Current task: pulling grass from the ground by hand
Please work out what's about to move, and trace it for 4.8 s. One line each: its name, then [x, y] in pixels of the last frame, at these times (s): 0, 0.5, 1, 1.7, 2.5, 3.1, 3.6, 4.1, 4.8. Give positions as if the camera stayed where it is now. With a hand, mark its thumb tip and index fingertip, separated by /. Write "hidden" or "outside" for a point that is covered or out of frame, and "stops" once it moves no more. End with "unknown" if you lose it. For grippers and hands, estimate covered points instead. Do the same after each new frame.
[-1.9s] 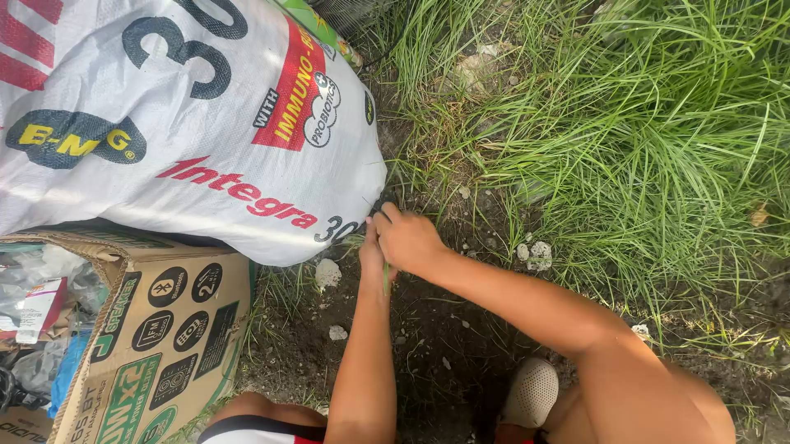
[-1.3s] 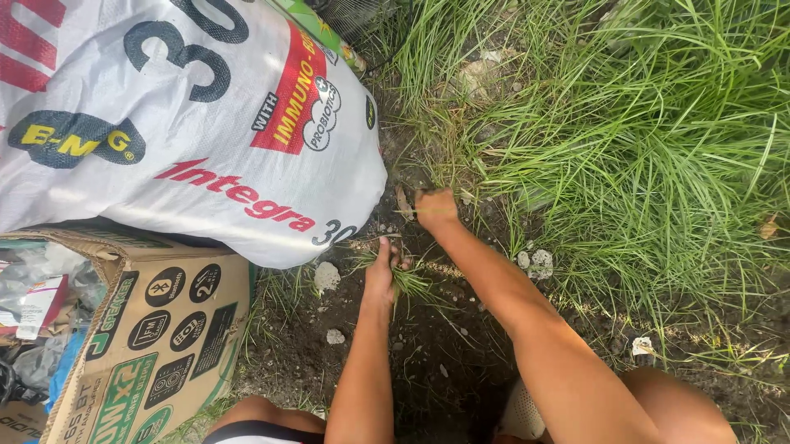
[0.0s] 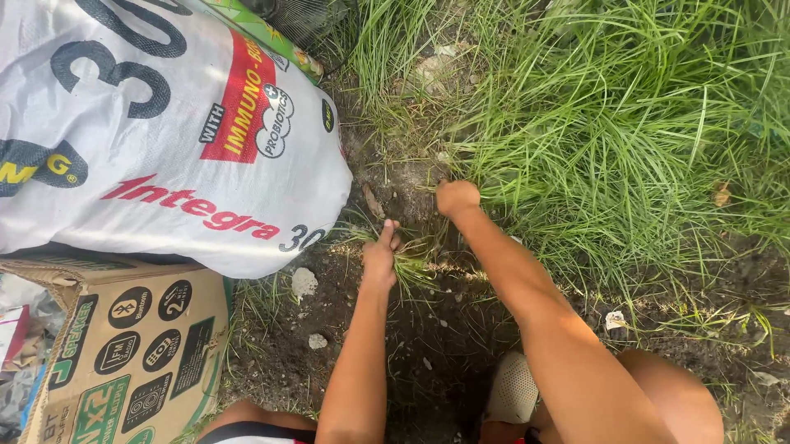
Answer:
bunch of pulled grass: [400, 261] [426, 278] [407, 266] [409, 244] [356, 272] [399, 264] [388, 272] [400, 279] [413, 272]
left hand: [389, 220]/[400, 230] [411, 215]/[421, 222] [382, 223]/[379, 238] [397, 194]/[404, 197] [362, 220]/[346, 231] [385, 211]/[380, 216] [379, 221]/[375, 227] [381, 213]/[377, 219] [404, 216]/[400, 229]
right hand: [448, 196]/[451, 188] [415, 246]/[419, 236] [451, 164]/[449, 140] [407, 231]/[400, 213] [429, 191]/[430, 185] [404, 210]/[407, 210] [430, 201]/[431, 201] [395, 235]/[400, 230] [476, 181]/[483, 176]

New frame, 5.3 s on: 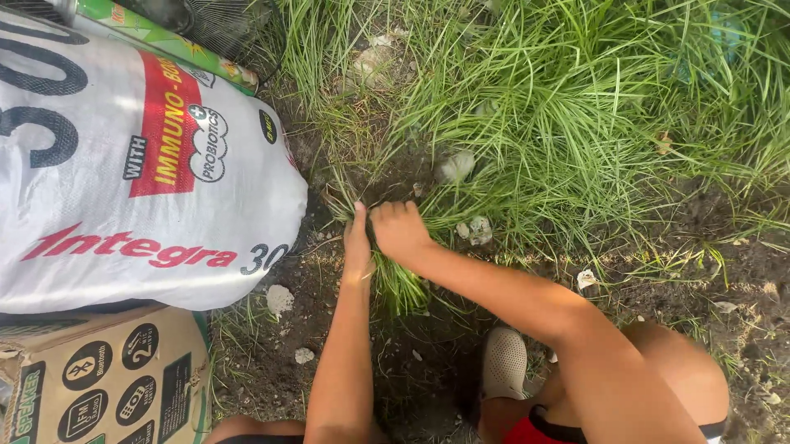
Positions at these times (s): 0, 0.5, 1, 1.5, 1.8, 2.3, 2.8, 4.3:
bunch of pulled grass: [393, 271] [392, 254] [391, 263] [324, 236] [298, 173] [381, 291] [393, 307] [413, 246]
left hand: [357, 206]/[361, 210] [363, 210]/[355, 210] [372, 217]/[364, 211] [297, 165]/[288, 156] [272, 131]/[253, 120] [378, 249]/[361, 246] [395, 270]/[390, 262] [387, 187]/[381, 198]
right hand: [384, 227]/[385, 217] [443, 186]/[452, 171] [442, 215]/[443, 215] [304, 214]/[296, 191] [374, 157]/[379, 152] [444, 248]/[446, 229] [472, 258]/[473, 260] [484, 207]/[491, 203]

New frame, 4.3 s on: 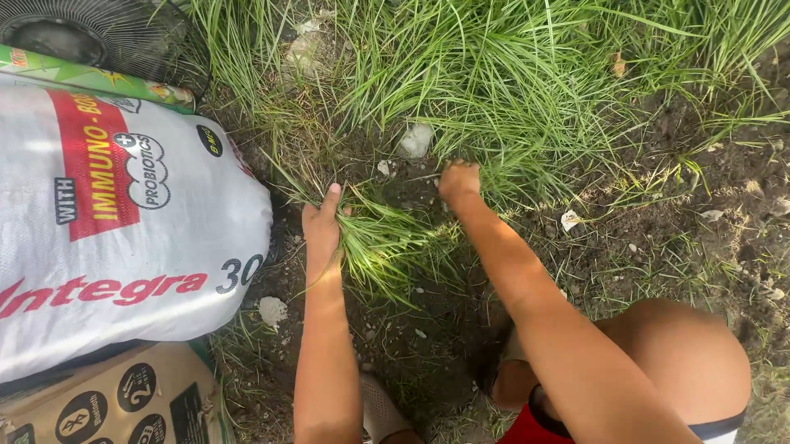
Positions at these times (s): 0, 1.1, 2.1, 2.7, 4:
bunch of pulled grass: [377, 237] [393, 241] [393, 257] [397, 259] [408, 269]
left hand: [332, 185]/[332, 198] [323, 187]/[354, 182] [351, 212]/[345, 221] [361, 212]/[330, 221] [376, 223]/[347, 225]
right hand: [446, 177]/[453, 171] [353, 196]/[354, 194] [402, 190]/[407, 197] [459, 183]/[465, 169] [468, 211]/[472, 212]

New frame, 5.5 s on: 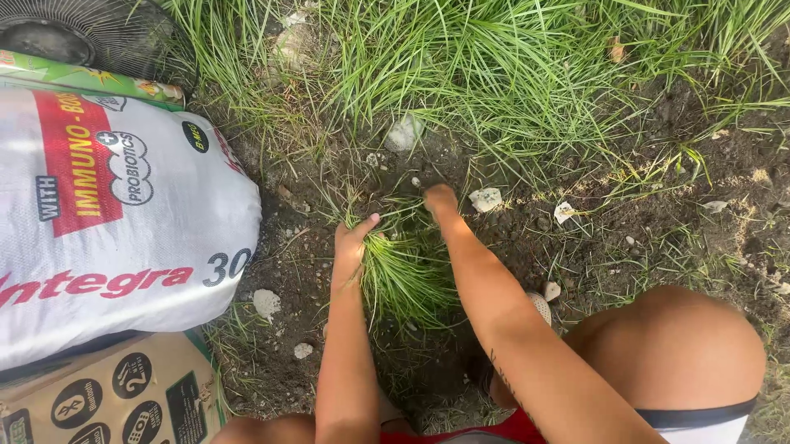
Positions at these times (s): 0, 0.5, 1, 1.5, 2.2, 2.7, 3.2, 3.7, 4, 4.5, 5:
bunch of pulled grass: [397, 265] [382, 278] [348, 268] [342, 267] [380, 264] [405, 258] [376, 271] [327, 266] [347, 261] stops
left hand: [373, 216]/[364, 214] [346, 216]/[328, 229] [300, 234]/[295, 226] [299, 238]/[291, 226] [346, 220]/[339, 208] [392, 213]/[388, 206] [328, 204]/[321, 204] [283, 235]/[265, 220] [304, 232]/[286, 229] [310, 236]/[294, 233] [284, 200]/[282, 217]
right hand: [427, 193]/[432, 206] [361, 217]/[369, 213] [384, 187]/[403, 194] [354, 193]/[353, 190] [450, 159]/[459, 132] [461, 167]/[464, 167] [346, 236]/[343, 228] [371, 175]/[375, 171] [331, 182]/[327, 173] [314, 143]/[317, 134] [297, 231]/[294, 222]

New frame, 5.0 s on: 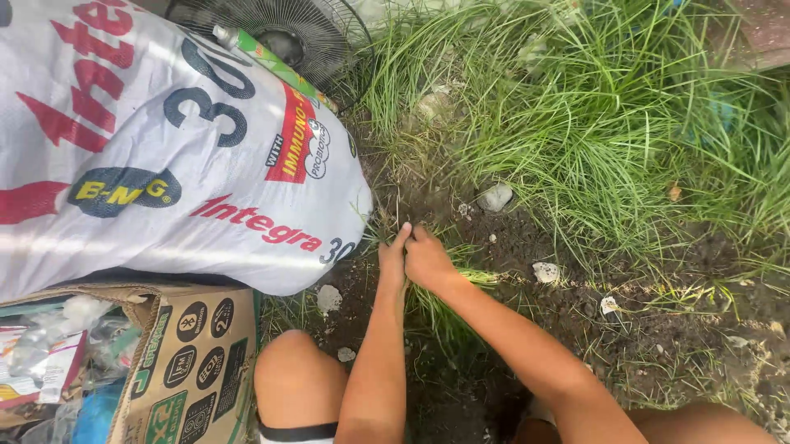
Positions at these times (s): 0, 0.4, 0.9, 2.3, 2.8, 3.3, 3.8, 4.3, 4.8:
bunch of pulled grass: [434, 294] [433, 282] [412, 283] [413, 257] [413, 253] [416, 251] [419, 255] [420, 257] [425, 237]
left hand: [408, 225]/[386, 237] [404, 235]/[384, 236] [383, 246]/[377, 246] [389, 225]/[383, 222] [391, 223]/[388, 224] [394, 216]/[389, 217] [395, 222]/[390, 219] [399, 221]/[396, 222] [365, 206]/[383, 206]
right hand: [412, 253]/[410, 245] [430, 208]/[425, 206] [405, 210]/[394, 196] [400, 197]/[405, 189] [409, 155]/[411, 140] [418, 169]/[423, 166] [411, 182]/[408, 168] [425, 183]/[431, 184] [385, 235]/[384, 217]

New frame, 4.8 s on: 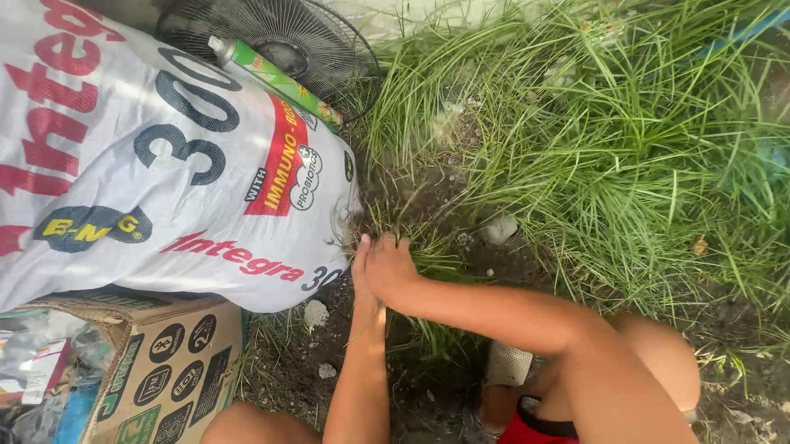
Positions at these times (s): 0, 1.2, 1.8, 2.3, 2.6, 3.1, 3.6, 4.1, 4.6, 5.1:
bunch of pulled grass: [422, 277] hidden hidden hidden hidden hidden hidden [397, 176] [408, 192] [414, 209]

